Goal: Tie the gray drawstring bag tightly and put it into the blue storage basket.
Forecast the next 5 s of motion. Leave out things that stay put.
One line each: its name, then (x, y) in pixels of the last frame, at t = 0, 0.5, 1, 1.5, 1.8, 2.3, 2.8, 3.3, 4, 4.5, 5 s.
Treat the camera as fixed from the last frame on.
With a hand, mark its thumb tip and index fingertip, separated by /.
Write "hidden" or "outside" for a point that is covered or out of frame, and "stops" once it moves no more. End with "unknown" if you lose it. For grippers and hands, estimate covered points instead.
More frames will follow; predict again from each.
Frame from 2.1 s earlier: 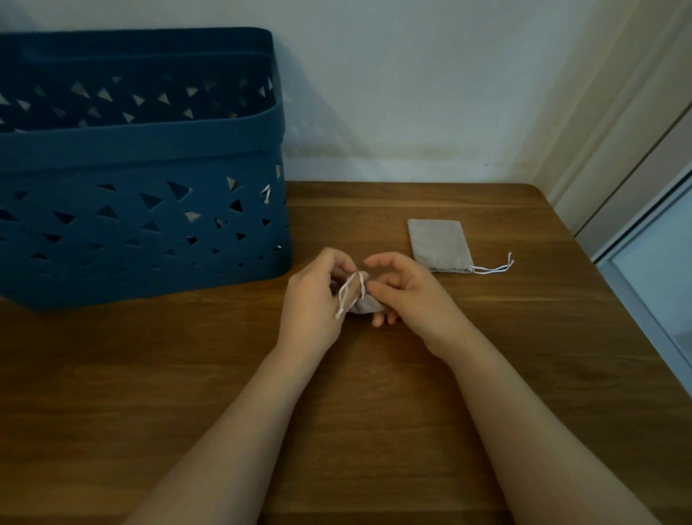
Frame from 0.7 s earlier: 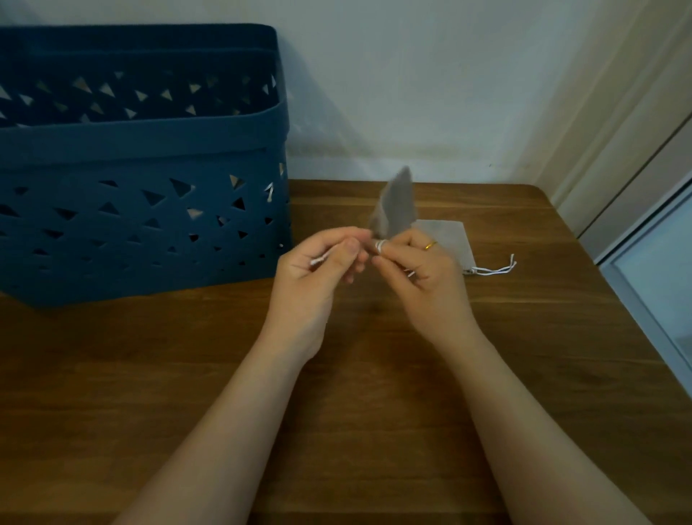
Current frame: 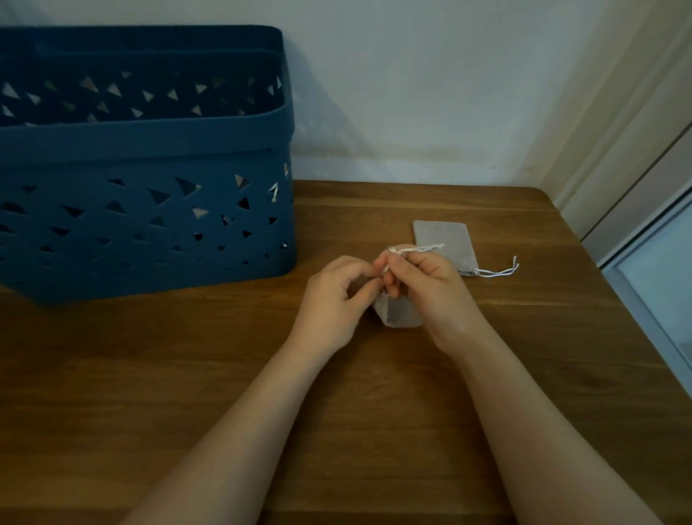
gray drawstring bag: (396, 306) (376, 311) (393, 331) (372, 295) (376, 295) (386, 298) (372, 281) (390, 295) (394, 279) (394, 281) (352, 147)
left hand: (383, 279)/(394, 277) (362, 262)/(370, 284) (387, 290)/(389, 314) (358, 260)/(369, 283) (363, 261)/(376, 283) (375, 279)/(384, 282) (363, 271)/(371, 269) (383, 277)/(384, 270) (370, 260)/(382, 273) (373, 263)/(385, 274) (297, 147)/(315, 136)
right hand: (388, 255)/(370, 265) (388, 258)/(369, 248) (373, 260)/(372, 219) (360, 280)/(362, 270) (361, 276)/(361, 273) (378, 267)/(376, 266) (365, 274)/(360, 274) (381, 269)/(369, 277) (398, 259)/(398, 254) (405, 257)/(397, 249) (344, 148)/(337, 122)

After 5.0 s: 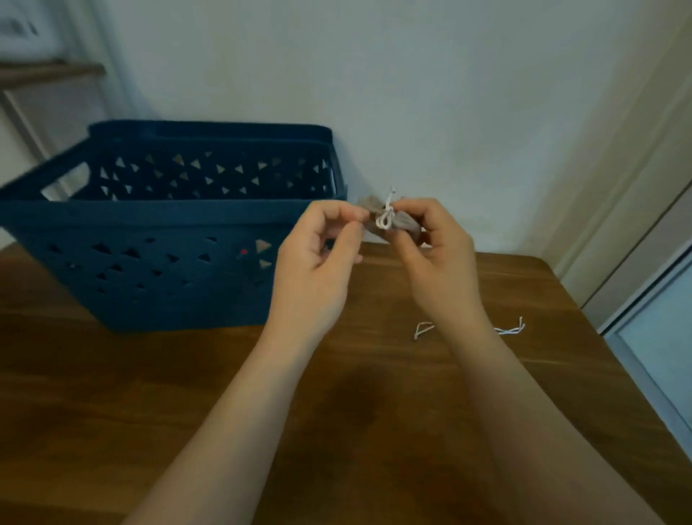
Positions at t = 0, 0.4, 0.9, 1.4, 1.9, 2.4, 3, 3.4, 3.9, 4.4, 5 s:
gray drawstring bag: (459, 301) (459, 301) (459, 301) (409, 314) (396, 309) (403, 314) (394, 318) (392, 312) (394, 306) (414, 320) (398, 340)
left hand: (356, 221)/(370, 215) (281, 178)/(301, 185) (359, 265)/(372, 271) (399, 321)/(394, 310) (385, 318)/(378, 329) (353, 297)/(353, 322) (348, 295)/(350, 314) (342, 290)/(357, 304) (331, 288)/(346, 294) (333, 289)/(349, 299) (375, 296)/(388, 284)
right hand: (385, 221)/(384, 205) (303, 172)/(275, 134) (438, 270)/(424, 255) (425, 330)/(415, 321) (412, 310)/(410, 308) (433, 322)/(451, 349) (445, 309)/(440, 328) (390, 341)/(397, 332) (452, 293)/(450, 321) (480, 287)/(471, 312) (384, 332)/(373, 347)

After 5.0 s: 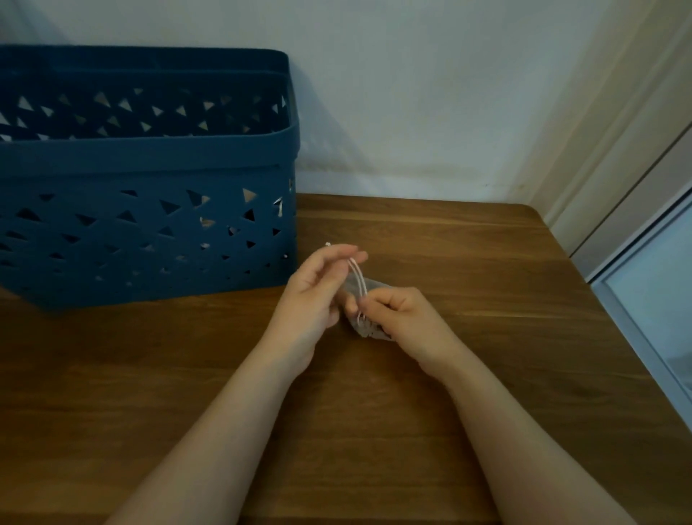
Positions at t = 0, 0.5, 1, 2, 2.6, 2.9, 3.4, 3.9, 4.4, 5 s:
gray drawstring bag: (370, 308) (385, 326) (377, 306) (365, 294) (359, 287) (361, 291) (364, 301) (365, 308) (371, 308) (375, 305)
left hand: (345, 260)/(360, 245) (381, 300)/(392, 308) (364, 283)/(374, 306) (357, 279)/(367, 309) (360, 284)/(373, 299) (364, 290)/(374, 297) (360, 298)/(360, 293) (363, 290)/(363, 281) (359, 294)/(369, 291) (353, 277)/(353, 304)
right hand: (357, 299)/(346, 317) (380, 280)/(362, 288) (411, 267)/(395, 255) (373, 298)/(363, 291) (362, 307)/(362, 319) (369, 302)/(355, 286) (359, 305)/(355, 307) (362, 297)/(353, 295) (385, 291)/(384, 292) (431, 247)/(415, 263)

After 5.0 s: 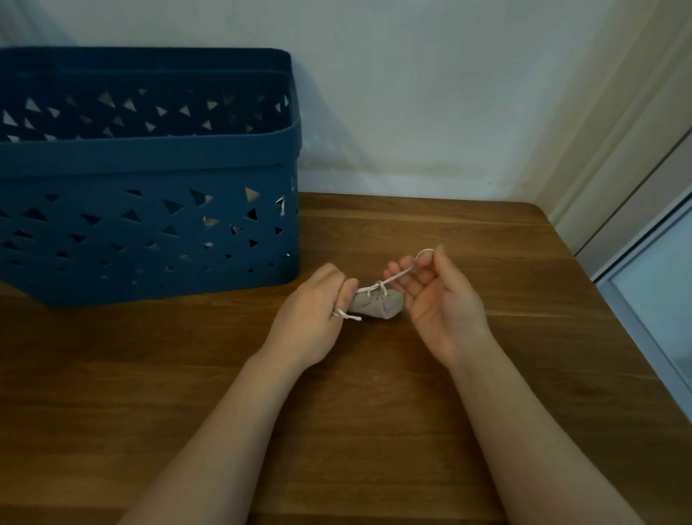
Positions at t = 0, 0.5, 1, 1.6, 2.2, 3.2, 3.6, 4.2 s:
gray drawstring bag: (377, 303) (373, 314) (374, 318) (378, 311) (390, 329) (359, 301) (369, 300) (366, 301)
left hand: (355, 276)/(355, 303) (352, 264)/(349, 298) (377, 288)/(380, 273) (361, 278)/(375, 289) (389, 311)/(398, 311) (355, 281)/(370, 296) (371, 298)/(375, 302) (361, 283)/(366, 286)
right hand: (434, 246)/(417, 261) (370, 280)/(352, 290) (380, 277)/(362, 286) (389, 278)/(367, 265) (375, 275)/(360, 267) (354, 291)/(354, 290) (371, 288)/(365, 289) (364, 292)/(360, 292)

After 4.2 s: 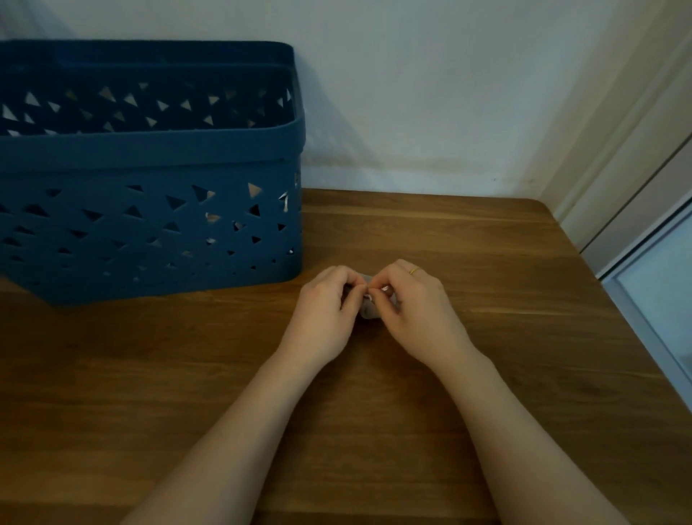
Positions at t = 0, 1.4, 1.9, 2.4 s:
gray drawstring bag: (370, 299) (372, 264) (391, 300) (392, 300)
left hand: (364, 280)/(370, 284) (365, 283)/(369, 286) (372, 284)/(378, 289) (378, 288)/(381, 288)
right hand: (367, 289)/(364, 289) (376, 285)/(368, 279) (393, 276)/(393, 275) (393, 279)/(390, 275)

